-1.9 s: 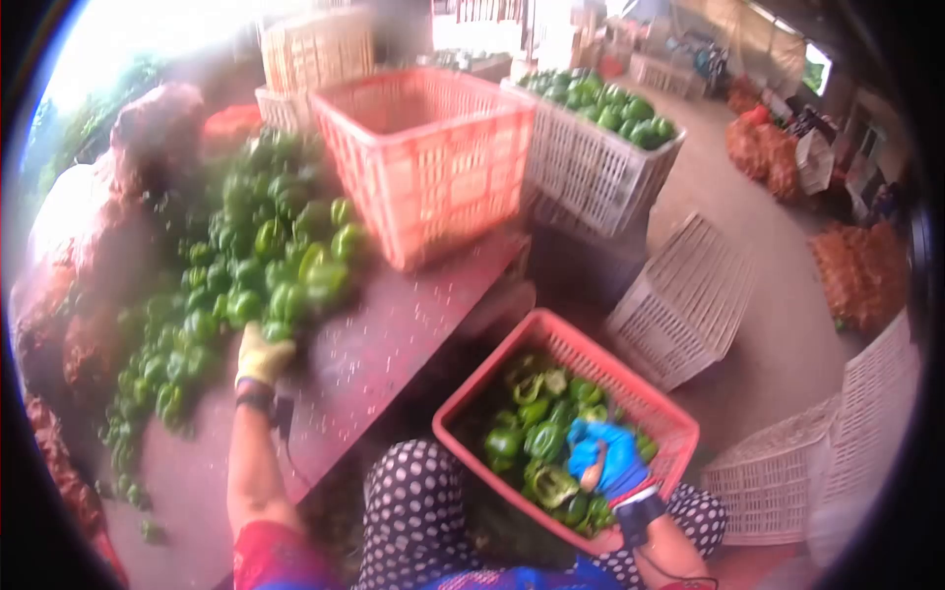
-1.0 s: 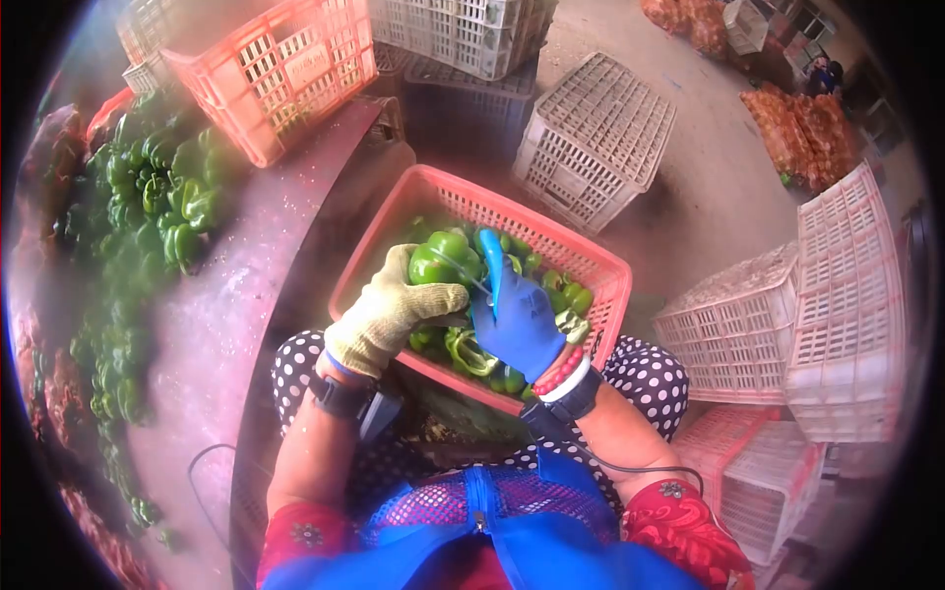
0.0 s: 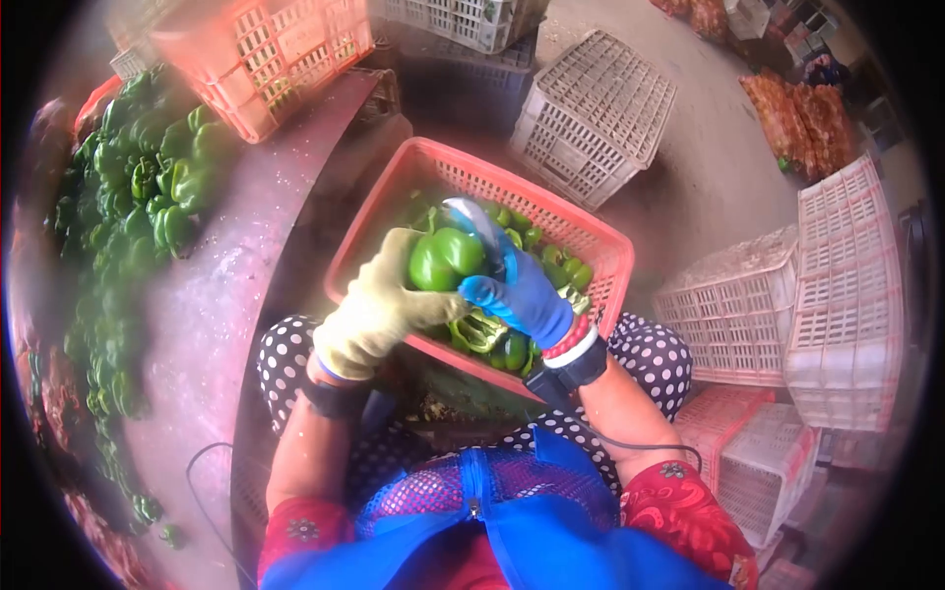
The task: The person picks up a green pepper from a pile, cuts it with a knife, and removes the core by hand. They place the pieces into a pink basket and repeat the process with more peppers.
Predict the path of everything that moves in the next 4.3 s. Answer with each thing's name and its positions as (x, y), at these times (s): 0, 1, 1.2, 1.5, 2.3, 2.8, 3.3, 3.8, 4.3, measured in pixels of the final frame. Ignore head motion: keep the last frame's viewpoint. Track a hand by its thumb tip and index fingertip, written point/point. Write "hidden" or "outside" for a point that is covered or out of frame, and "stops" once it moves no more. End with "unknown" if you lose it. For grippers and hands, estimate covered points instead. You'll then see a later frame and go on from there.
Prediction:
curved knife with wooden handle: (484, 248) (566, 256) (543, 243) (525, 239) (581, 231) (511, 287) (535, 250) (523, 257) (514, 256)
green bell pepper: (444, 260) (425, 256) (448, 281) (444, 294) (465, 284) (492, 259) (488, 240) (484, 258) (482, 249)
cut green pepper end piece: hidden (559, 204) (511, 229) (489, 241) (511, 252) hidden hidden hidden hidden
pale pepper core: hidden (440, 242) (455, 266) (456, 259) (459, 242) (480, 221) hidden hidden hidden
left hand: (462, 307)/(435, 245) (404, 253)/(431, 206) (440, 231)/(460, 235) (470, 251)/(472, 255) (456, 236)/(465, 241) (475, 219)/(485, 198) (416, 204)/(415, 184) (464, 270)/(456, 246) (463, 256)/(440, 258)
right hand: (462, 288)/(457, 206) (598, 189)/(542, 184) (542, 214)/(501, 209) (503, 240)/(481, 221) (555, 209)/(547, 218) (516, 231)/(487, 236) (508, 243)/(503, 232) (484, 277)/(484, 232) (473, 273)/(471, 224)

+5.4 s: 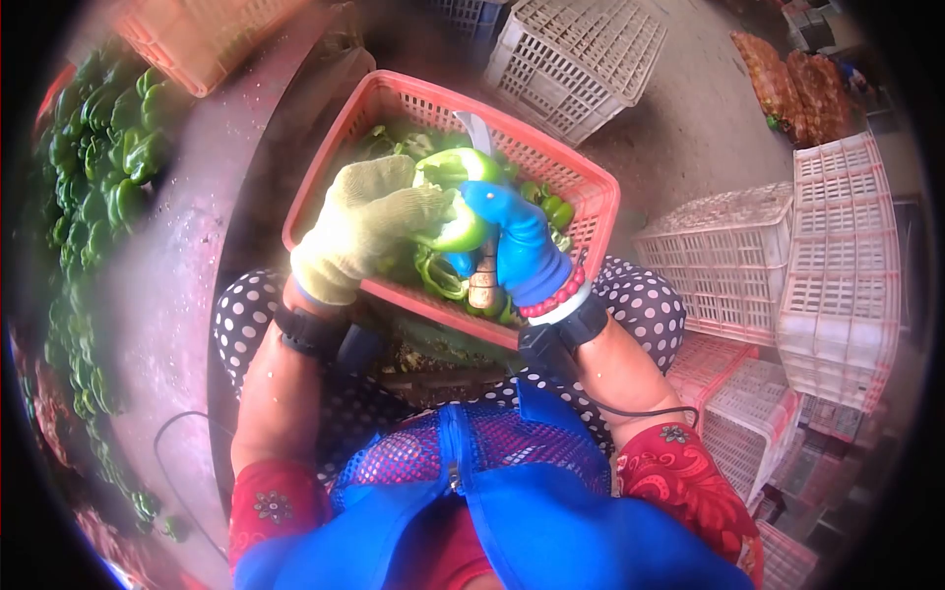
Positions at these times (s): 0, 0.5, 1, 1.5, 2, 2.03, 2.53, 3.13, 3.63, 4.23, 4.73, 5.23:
curved knife with wooden handle: (484, 214) (497, 271) (464, 259) (444, 252) (430, 247) (445, 232) (543, 265) (526, 292) (568, 239) (661, 205) (678, 205) (663, 184)
long green pepper half: hidden hidden hidden hidden (469, 295) (469, 295) (469, 295) (508, 311) (557, 304) (554, 286) (522, 301) (522, 301)
left hand: (437, 198)/(435, 202) (408, 155)/(417, 168) (208, 448)/(202, 454) (197, 359)/(193, 360) (205, 349)/(196, 348) (205, 349)/(196, 348) (205, 348)/(201, 345) (161, 293)/(158, 272) (552, 248)/(565, 259) (527, 311)/(524, 272) (517, 307)/(515, 298) (443, 171)/(421, 154)
right hand: (470, 190)/(435, 174) (516, 175)/(457, 173) (533, 211)/(536, 201) (402, 210)/(410, 193) (424, 262)/(419, 237) (436, 246)/(431, 219) (539, 276)/(541, 267) (502, 309)/(510, 299) (554, 276)/(544, 242) (647, 202)/(629, 191) (659, 196)/(647, 184) (650, 172)/(631, 161)

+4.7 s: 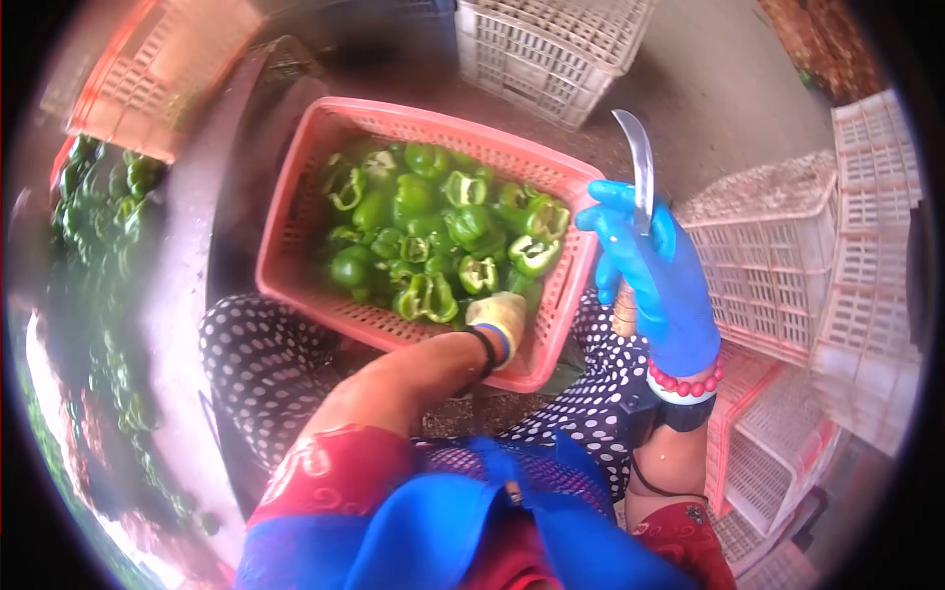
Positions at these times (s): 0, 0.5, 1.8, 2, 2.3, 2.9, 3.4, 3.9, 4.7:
curved knife with wooden handle: (641, 221) (607, 196) (596, 166) (611, 184) (588, 178) (590, 189) (551, 157) (551, 230) (259, 290)
green bell pepper: hidden hidden hidden hidden hidden hidden hidden (123, 416) (124, 351)
left hand: (506, 325)/(505, 314) (388, 196)/(367, 180) (375, 264)/(337, 226) (392, 284)/(365, 265) (445, 305)/(429, 294) (451, 330)/(443, 322) (405, 313)/(404, 295) (126, 406)/(122, 417) (118, 362)/(113, 334)
right hand: (601, 215)/(598, 193) (575, 184)/(563, 165) (575, 147)/(558, 135) (598, 156)/(570, 143) (577, 155)/(552, 153) (575, 166)/(549, 165) (555, 115)/(504, 112) (540, 171)/(530, 196) (240, 289)/(249, 273)

